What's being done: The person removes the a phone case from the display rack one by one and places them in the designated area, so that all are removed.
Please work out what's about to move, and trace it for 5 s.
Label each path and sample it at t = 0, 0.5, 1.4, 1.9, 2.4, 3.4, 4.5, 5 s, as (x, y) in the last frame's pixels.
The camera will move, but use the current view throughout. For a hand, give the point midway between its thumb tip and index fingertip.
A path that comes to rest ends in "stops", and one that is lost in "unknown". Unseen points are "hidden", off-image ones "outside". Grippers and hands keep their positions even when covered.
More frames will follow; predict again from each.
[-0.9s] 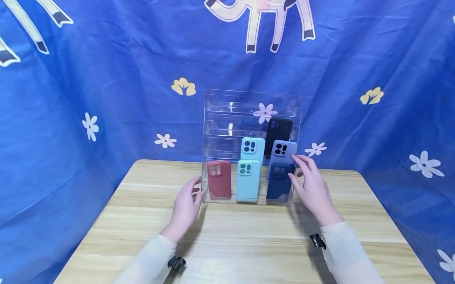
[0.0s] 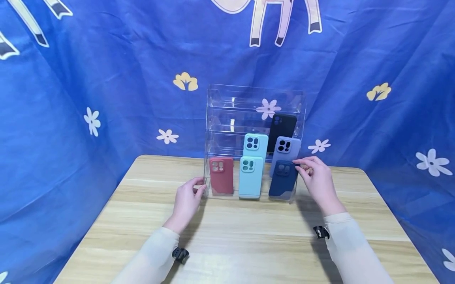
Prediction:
navy blue phone case: (283, 178) (283, 178) (263, 183) (236, 213) (222, 226) (218, 231) stops
right hand: (285, 164) (285, 165) (268, 169) (237, 191) (221, 200) (216, 205) (219, 204) (229, 185)

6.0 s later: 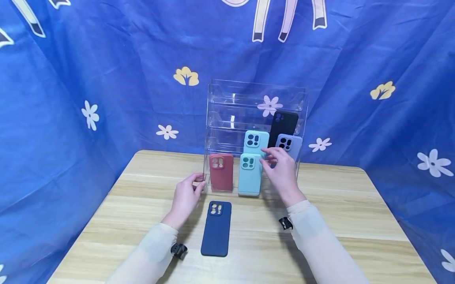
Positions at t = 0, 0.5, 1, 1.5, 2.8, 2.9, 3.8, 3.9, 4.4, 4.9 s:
mint green phone case: (250, 174) (250, 174) (250, 175) (251, 175) (248, 170) (247, 170) (246, 204) (246, 207) (244, 215) (245, 223)
right hand: (249, 155) (248, 159) (249, 158) (250, 159) (252, 156) (251, 156) (247, 183) (246, 185) (245, 192) (244, 198)

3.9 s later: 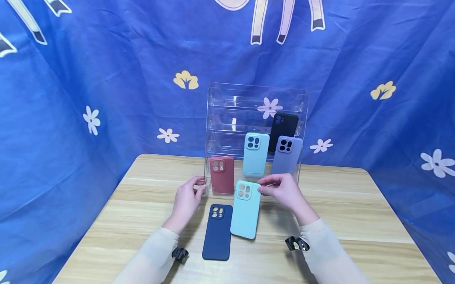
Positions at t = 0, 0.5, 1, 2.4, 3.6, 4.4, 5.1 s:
mint green phone case: (246, 210) (245, 218) (246, 226) (245, 232) stops
right hand: (247, 187) (246, 195) (245, 201) (241, 208) (236, 186) (227, 166) (217, 161)

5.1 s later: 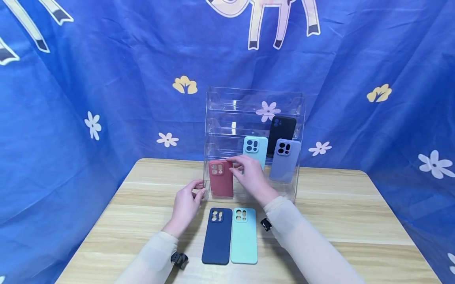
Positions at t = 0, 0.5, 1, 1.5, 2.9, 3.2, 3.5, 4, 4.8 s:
dark red phone case: (221, 178) (222, 179) (224, 178) (230, 177) (267, 208) (271, 218) (272, 225) (270, 229) (271, 234)
right hand: (216, 164) (219, 165) (221, 165) (228, 164) (272, 188) (273, 196) (272, 201) (270, 205) (267, 211)

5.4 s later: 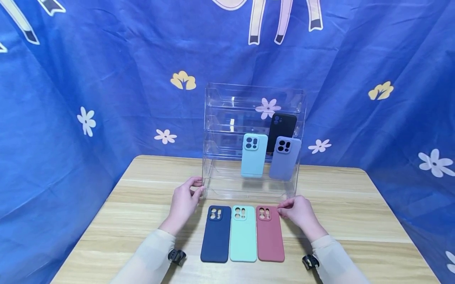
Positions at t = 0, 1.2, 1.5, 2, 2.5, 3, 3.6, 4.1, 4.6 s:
lavender phone case: (285, 158) (285, 158) (285, 158) (285, 158) (286, 159) (287, 157) (291, 149) (296, 169) (300, 190)
right hand: (267, 211) (286, 150) (289, 142) (286, 143) (289, 144) (292, 144) (300, 138) (302, 150) (303, 168)

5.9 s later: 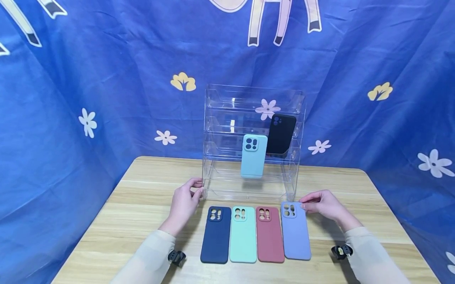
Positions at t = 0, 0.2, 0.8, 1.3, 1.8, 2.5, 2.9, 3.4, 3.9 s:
right hand: (289, 205) (288, 207) (287, 210) (289, 211) (293, 201) (296, 159) (274, 149) (255, 137) (254, 139)

